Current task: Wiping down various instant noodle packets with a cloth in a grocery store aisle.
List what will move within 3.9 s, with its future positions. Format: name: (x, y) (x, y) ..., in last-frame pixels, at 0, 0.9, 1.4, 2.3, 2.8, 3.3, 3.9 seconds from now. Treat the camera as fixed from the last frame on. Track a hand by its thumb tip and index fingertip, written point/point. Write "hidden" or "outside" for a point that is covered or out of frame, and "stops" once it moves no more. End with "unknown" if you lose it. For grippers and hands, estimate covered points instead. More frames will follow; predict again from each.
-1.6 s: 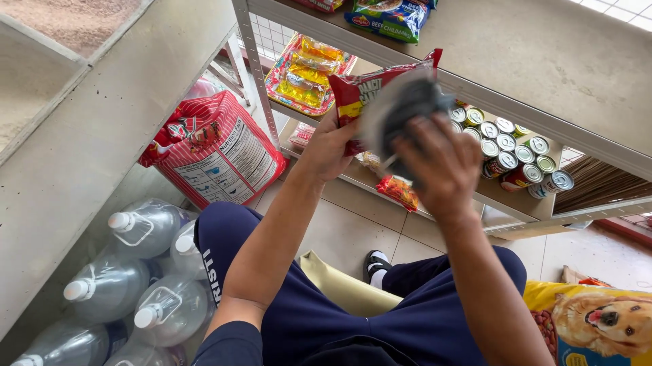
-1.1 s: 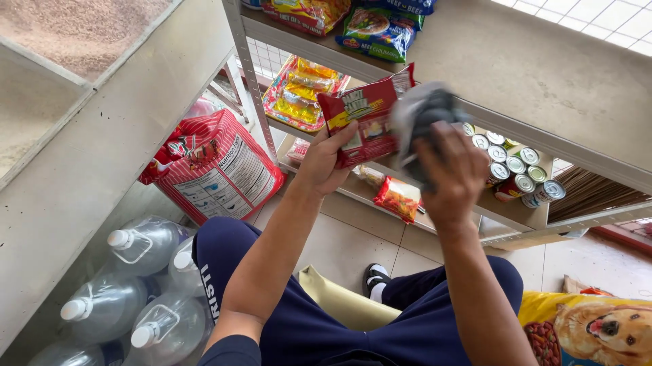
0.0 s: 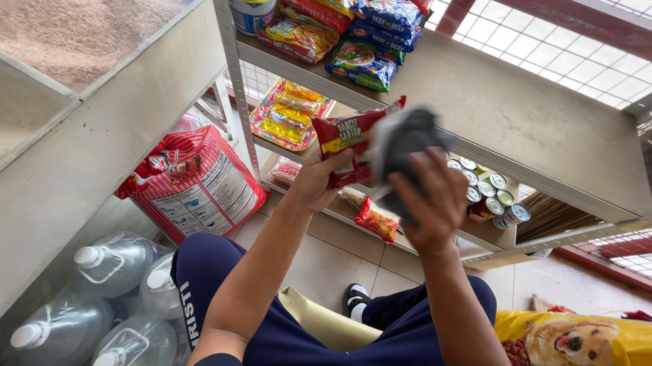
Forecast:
grey and white cloth: (407, 153) (404, 162) (398, 173) (402, 212) (386, 250) stops
red pancit canton noodle packet: (357, 140) (358, 138) (368, 141) (331, 132) (303, 25) stops
left hand: (344, 151)/(344, 140) (350, 152)/(347, 137) (367, 166)/(367, 138) (314, 124)/(314, 121) (292, 19)/(281, 30) (301, 31)/(278, 37) (301, 27)/(283, 38)
right hand: (411, 186)/(393, 174) (410, 190)/(394, 176) (406, 197)/(412, 171) (412, 228)/(415, 215) (396, 255)/(395, 240) stops

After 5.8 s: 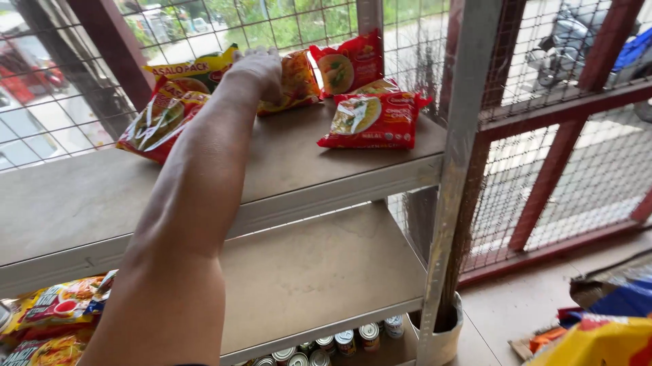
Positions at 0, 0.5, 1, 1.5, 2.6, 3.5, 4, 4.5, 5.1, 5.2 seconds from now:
red pancit canton noodle packet: (288, 83) (277, 62) outside outside outside outside outside outside outside outside
left hand: (271, 102)/(271, 52) (244, 67)/(252, 49) outside outside outside outside outside outside outside outside

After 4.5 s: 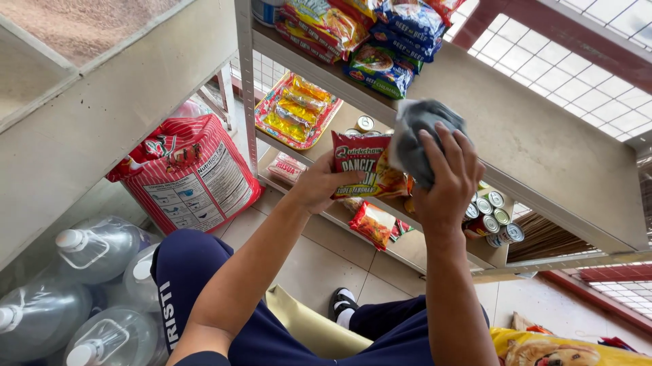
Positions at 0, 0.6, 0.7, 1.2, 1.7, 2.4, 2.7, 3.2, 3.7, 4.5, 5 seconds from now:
grey and white cloth: (424, 137) (377, 155) (363, 163) (388, 146) (423, 135) (359, 171) (432, 149) (402, 149) (351, 170) (418, 164) (369, 180)
red pancit canton noodle packet: (371, 166) (337, 157) (394, 136) (344, 153) (364, 157) (394, 146) (364, 159) (345, 150) (379, 134) (353, 142) (352, 133)
left hand: (368, 183)/(366, 158) (362, 178)/(361, 154) (359, 173)/(358, 149) (346, 163)/(347, 145) (356, 166)/(351, 148) (361, 172)/(356, 153) (358, 175)/(356, 156) (346, 151)/(348, 141) (325, 125)/(347, 136) (315, 121)/(342, 128) (313, 126)/(333, 129)
right hand: (428, 158)/(419, 134) (380, 182)/(362, 171) (367, 186)/(350, 179) (386, 169)/(376, 157) (429, 156)/(420, 133) (368, 195)/(344, 180) (429, 170)/(427, 147) (393, 184)/(389, 160) (353, 200)/(335, 190) (421, 189)/(406, 171) (373, 215)/(354, 203)

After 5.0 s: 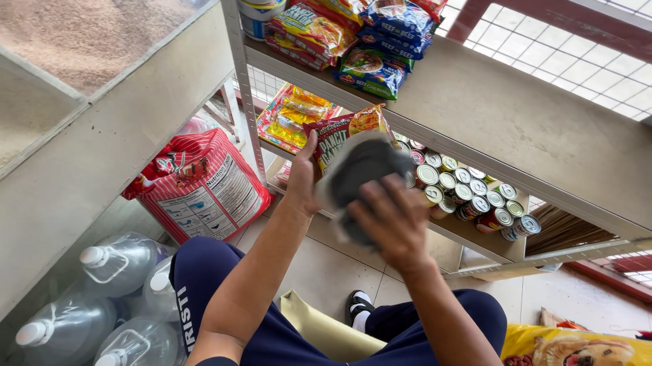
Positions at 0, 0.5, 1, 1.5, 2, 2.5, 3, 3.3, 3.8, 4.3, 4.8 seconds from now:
grey and white cloth: (363, 183) (347, 197) (336, 185) (363, 136) (409, 121) (414, 134) (392, 162) (448, 146) (382, 148) (338, 172) (358, 160)
red pancit canton noodle packet: (348, 137) (355, 142) (378, 147) (345, 177) (359, 162) (358, 159) (340, 151) (360, 152) (335, 153) (385, 138) (401, 137)
left hand: (309, 133)/(330, 135) (315, 139)/(334, 140) (326, 136)/(348, 145) (298, 140)/(347, 146) (288, 134)/(351, 148) (352, 170)/(351, 152) (339, 164)/(340, 147) (345, 163)/(345, 146) (355, 179)/(349, 154) (367, 192)/(358, 161) (365, 189)/(360, 157)
right hand: (368, 217)/(350, 206) (355, 224)/(343, 219) (345, 213)/(331, 206) (366, 162)/(356, 151) (407, 139)/(396, 124) (419, 157)/(407, 143) (405, 183)/(390, 176) (457, 169)/(443, 142) (389, 168)/(373, 158) (342, 216)/(334, 187) (363, 186)/(357, 180)

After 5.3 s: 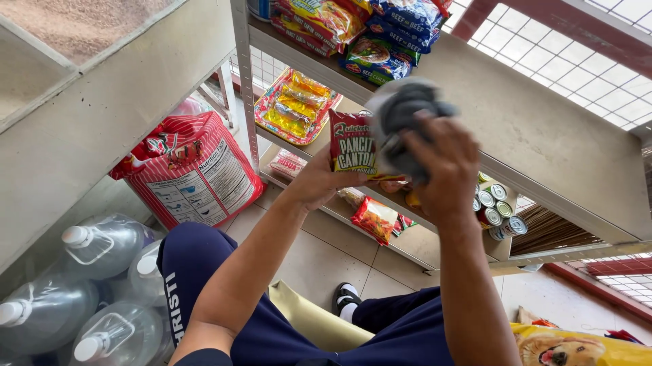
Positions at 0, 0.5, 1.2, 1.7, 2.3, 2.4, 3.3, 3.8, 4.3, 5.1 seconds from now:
grey and white cloth: (410, 127) (439, 119) (376, 168) (415, 168) (391, 210) (397, 208) (357, 153) (406, 130) (432, 131) (429, 124)
red pancit canton noodle packet: (362, 145) (373, 155) (353, 134) (388, 148) (359, 191) (356, 189) (405, 137) (358, 148) (366, 149) (363, 148)
left hand: (362, 180)/(360, 147) (365, 186)/(363, 158) (349, 159)/(347, 139) (395, 187)/(386, 135) (360, 195)/(336, 181) (354, 179)/(338, 172) (359, 177)/(373, 130) (367, 178)/(364, 141) (365, 175)/(360, 143) (360, 176)/(355, 140)
right hand: (417, 150)/(404, 137) (454, 134)/(441, 112) (386, 189)/(373, 183) (396, 196)/(408, 182) (397, 203)/(388, 201) (401, 202)/(391, 198) (362, 184)/(347, 175) (407, 155)/(395, 145) (422, 151)/(419, 132) (428, 143)/(419, 133)

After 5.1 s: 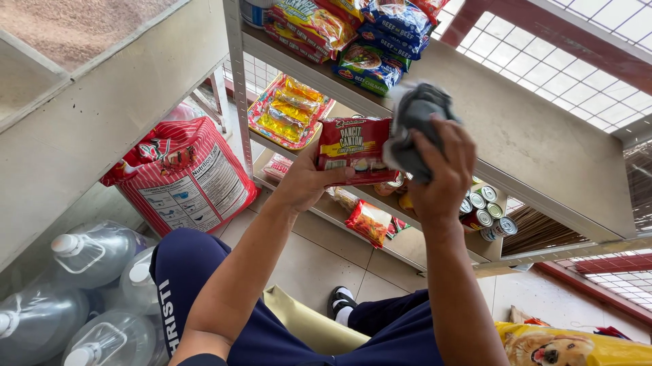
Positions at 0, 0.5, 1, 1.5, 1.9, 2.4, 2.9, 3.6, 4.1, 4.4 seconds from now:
grey and white cloth: (420, 127) (419, 131) (368, 145) (347, 154) (343, 156) (361, 146) (390, 129) (334, 181) (336, 186) (363, 168)
red pancit canton noodle packet: (357, 150) (355, 152) (378, 141) (404, 128) (403, 131) (405, 122) (344, 148) (360, 127) (358, 131) (347, 125)
left hand: (354, 178)/(348, 143) (354, 180)/(350, 141) (352, 178)/(351, 151) (354, 180)/(350, 141) (354, 178)/(349, 140) (350, 183)/(345, 142) (358, 178)/(351, 144) (329, 136)/(338, 135) (318, 130)/(352, 142) (309, 125)/(333, 131)
right hand: (419, 146)/(411, 136) (413, 156)/(404, 136) (369, 177)/(351, 163) (356, 178)/(340, 172) (350, 185)/(337, 179) (374, 176)/(354, 164) (387, 153)/(379, 140) (344, 209)/(327, 203) (351, 210)/(335, 203) (375, 190)/(353, 187)

